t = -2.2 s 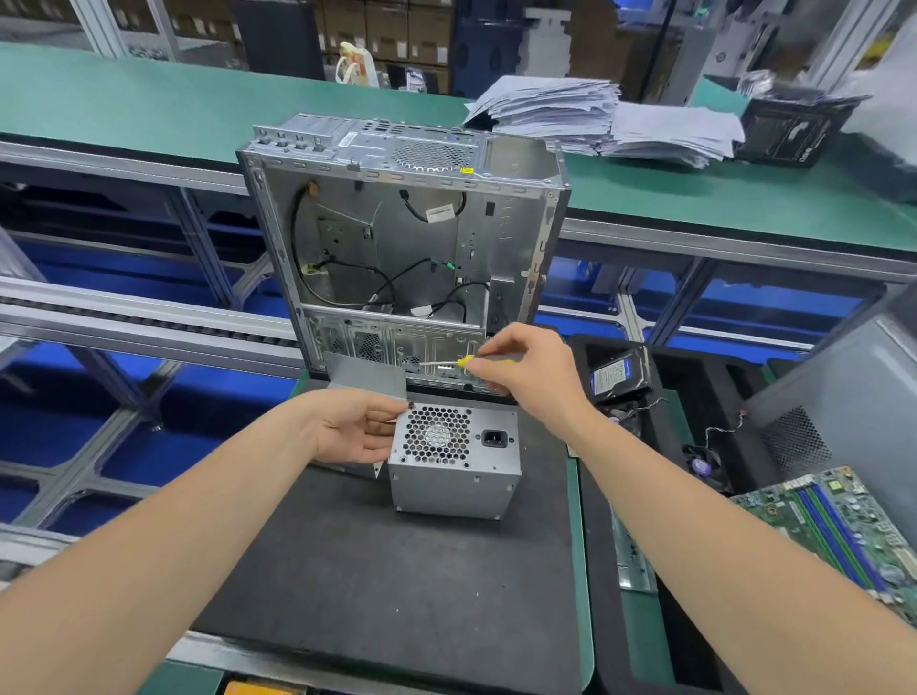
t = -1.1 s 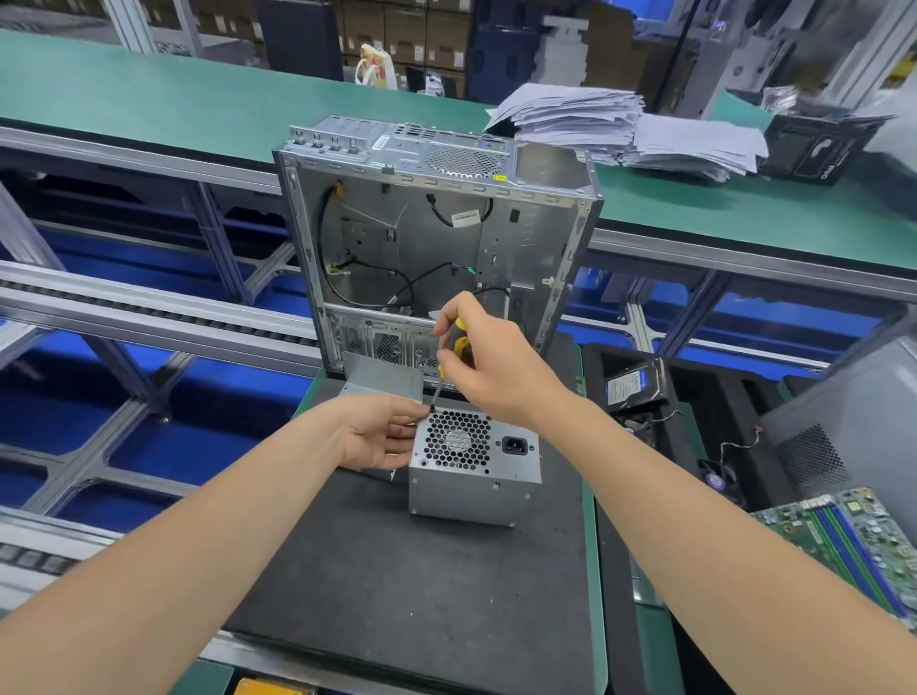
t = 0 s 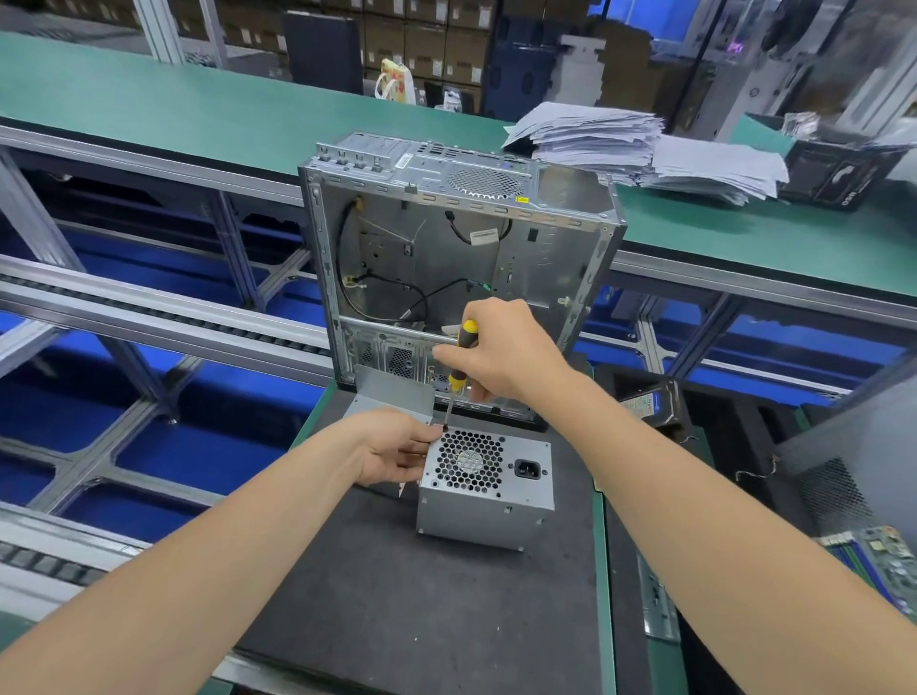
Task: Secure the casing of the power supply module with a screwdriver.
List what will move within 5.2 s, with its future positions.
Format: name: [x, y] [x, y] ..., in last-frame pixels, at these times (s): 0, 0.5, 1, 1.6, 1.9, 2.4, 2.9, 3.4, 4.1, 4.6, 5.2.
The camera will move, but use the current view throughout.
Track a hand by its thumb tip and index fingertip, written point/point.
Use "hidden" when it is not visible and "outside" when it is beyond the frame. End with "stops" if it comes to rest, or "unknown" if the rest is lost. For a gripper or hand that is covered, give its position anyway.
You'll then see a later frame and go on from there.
yellow and black screwdriver: [458, 373] [455, 381] [449, 377] [453, 381] [449, 374] [455, 384] [464, 383] [454, 380] [473, 373] [522, 383] [566, 529]
left hand: [443, 437]/[445, 441] [443, 437]/[444, 440] [442, 435]/[443, 437] [442, 435]/[441, 436] [441, 436]/[440, 434] [442, 435]/[441, 436] [441, 435]/[441, 438] [439, 433]/[440, 437] [442, 434]/[440, 438] [445, 427]/[433, 437] [522, 405]/[524, 415]
right hand: [443, 347]/[473, 352] [456, 386]/[448, 386] [456, 378]/[441, 379] [430, 368]/[443, 361] [433, 363]/[464, 358] [430, 372]/[452, 368] [438, 354]/[468, 358] [429, 355]/[471, 357] [444, 332]/[492, 356] [525, 362]/[540, 378] [561, 518]/[580, 511]

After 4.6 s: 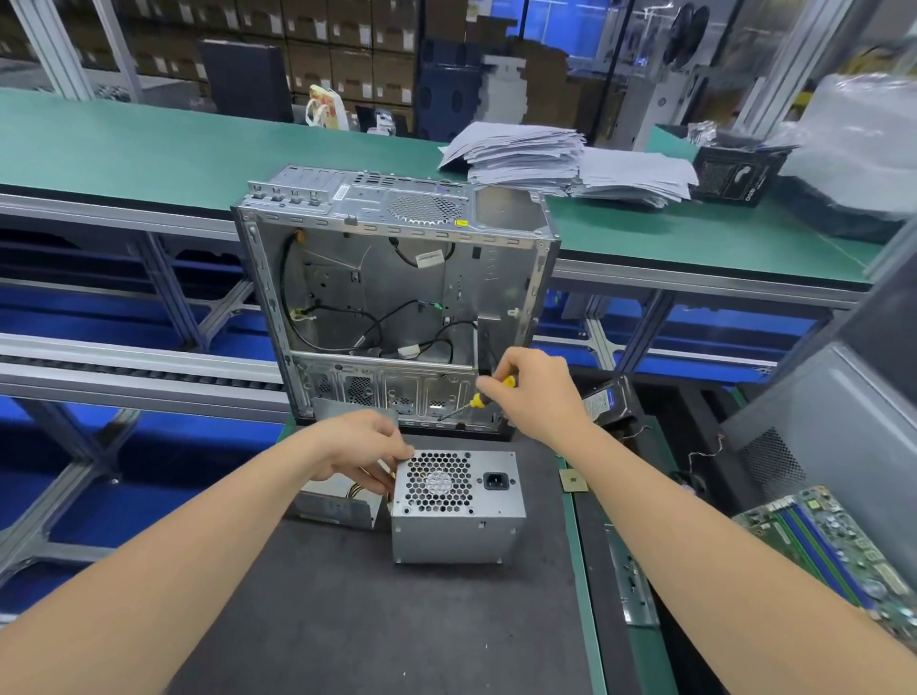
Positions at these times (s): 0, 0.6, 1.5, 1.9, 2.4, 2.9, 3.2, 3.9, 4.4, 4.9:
yellow and black screwdriver: [481, 397] [544, 533] [533, 555] stops
left hand: [411, 451]/[400, 463] [484, 419]/[487, 428] [583, 458]/[586, 465] [553, 525]/[569, 502] [553, 521]/[572, 512] [552, 519]/[572, 513] [553, 518]/[571, 513] [553, 518]/[573, 513] [553, 518]/[573, 514] [583, 448]/[606, 448]
right hand: [481, 377]/[498, 391] [534, 523]/[552, 514] [640, 508]/[633, 519] [640, 578]/[642, 578] [617, 595]/[618, 585] [633, 590]/[603, 563] [628, 595]/[625, 567] [624, 593]/[616, 581] [635, 598]/[625, 586] [608, 448]/[597, 446]

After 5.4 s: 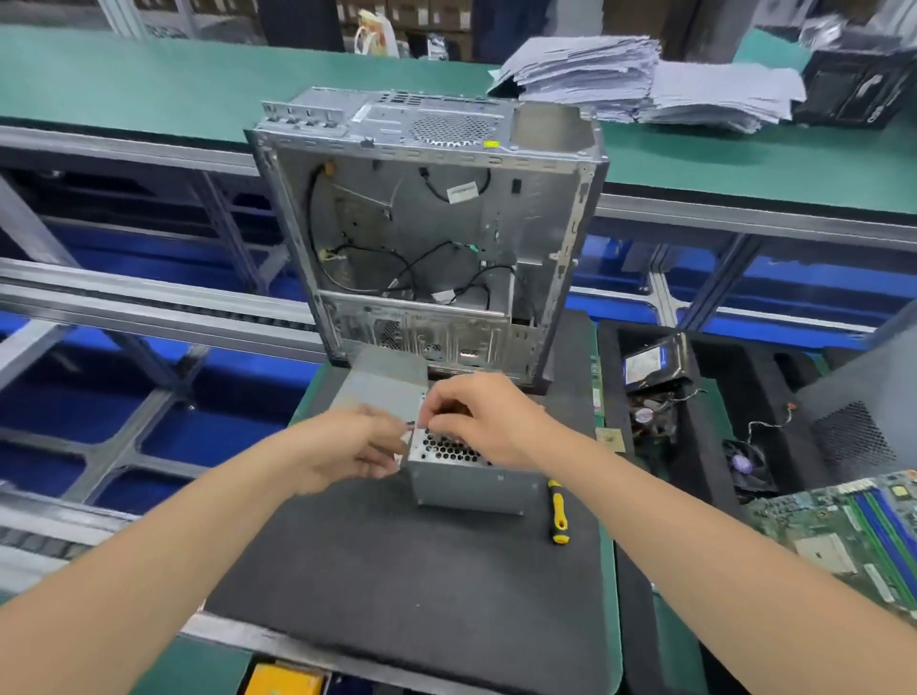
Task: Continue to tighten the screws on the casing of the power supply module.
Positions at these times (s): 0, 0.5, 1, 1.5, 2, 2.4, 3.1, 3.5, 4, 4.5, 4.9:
yellow and black screwdriver: [557, 507] [557, 507] [557, 507] [557, 507] [557, 507] [557, 507] [557, 507] [557, 507] [558, 503] [590, 403] [453, 380]
left hand: [413, 431]/[413, 439] [409, 457]/[419, 447] [410, 465]/[414, 454] [415, 455]/[419, 437] [437, 437]/[432, 428] [425, 437]/[427, 435] [418, 448]/[425, 444] [425, 459]/[425, 432] [425, 462]/[430, 451] [423, 466]/[427, 453] [424, 460]/[417, 444]
right hand: [435, 423]/[427, 425] [442, 438]/[408, 426] [422, 448]/[410, 431] [441, 441]/[437, 415] [490, 445]/[487, 421] [436, 453]/[438, 428] [431, 452]/[421, 431] [432, 462]/[447, 429] [563, 470]/[578, 468] [583, 401]/[582, 397] [442, 369]/[451, 388]

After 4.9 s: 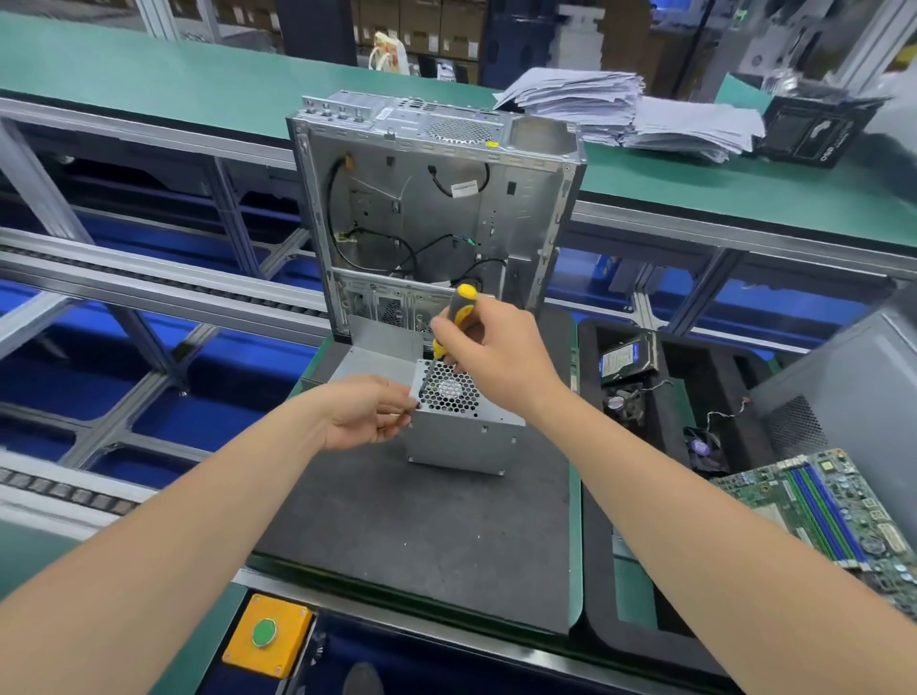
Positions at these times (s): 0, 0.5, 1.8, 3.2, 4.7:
yellow and black screwdriver: [450, 327] [429, 334] [406, 335] stops
right hand: [441, 318]/[448, 337] [423, 329]/[437, 348] [377, 347]/[429, 341] [399, 361]/[408, 347] [396, 344]/[422, 337]

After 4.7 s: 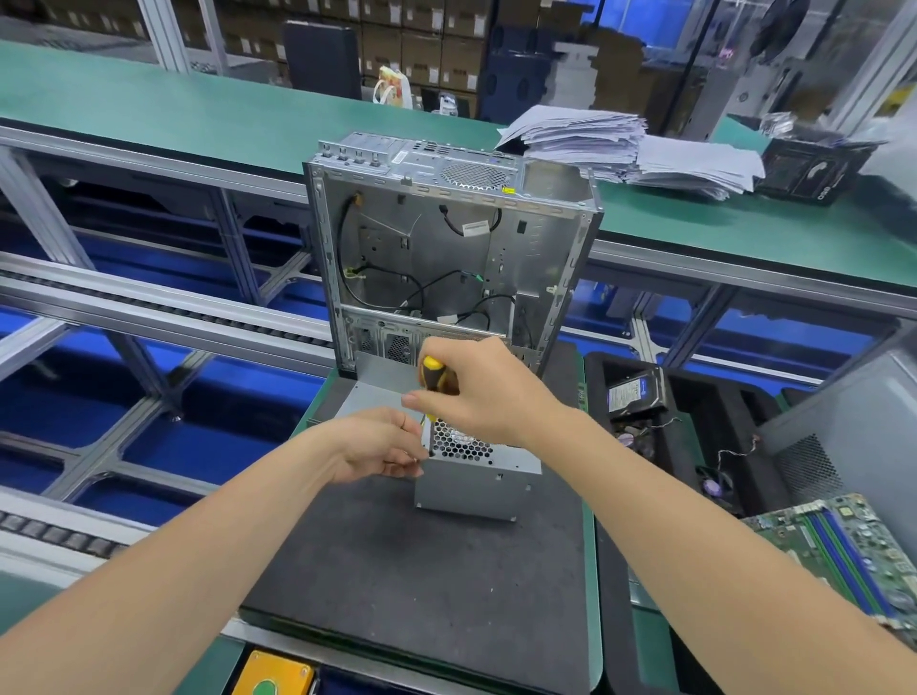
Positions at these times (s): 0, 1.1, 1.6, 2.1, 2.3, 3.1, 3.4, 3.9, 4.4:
yellow and black screwdriver: [431, 390] [426, 398] [431, 394] [425, 396] [432, 383] [497, 346] [532, 353] [549, 505] [563, 469]
left hand: [424, 459]/[417, 443] [427, 458]/[426, 439] [423, 458]/[423, 441] [426, 459]/[434, 438] [422, 459]/[412, 444] [429, 459]/[420, 437] [427, 462]/[418, 440] [486, 369]/[490, 374] [556, 396]/[565, 400]
right hand: [411, 393]/[438, 385] [421, 406]/[409, 387] [411, 409]/[411, 400] [425, 411]/[424, 386] [408, 396]/[430, 390] [475, 319]/[508, 342] [523, 350]/[535, 356] [540, 503]/[559, 497] [562, 483]/[582, 495]

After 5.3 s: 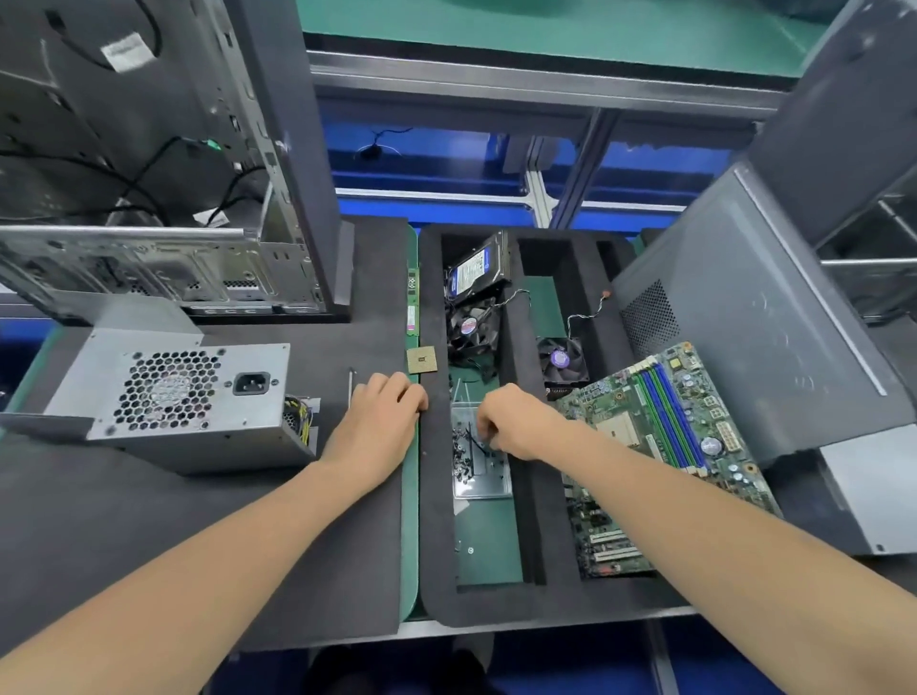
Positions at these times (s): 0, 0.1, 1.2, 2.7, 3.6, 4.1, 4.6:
left hand: [409, 415]/[417, 407] [408, 414]/[416, 407] [407, 411]/[413, 410] [407, 410]/[415, 411] [191, 385]/[150, 351] [183, 399]/[181, 350] [204, 418]/[197, 411]
right hand: [502, 435]/[486, 437] [496, 447]/[482, 445] [490, 440]/[479, 436] [472, 430]/[476, 426] [200, 420]/[165, 399] [207, 405]/[174, 396] [211, 436]/[222, 397]

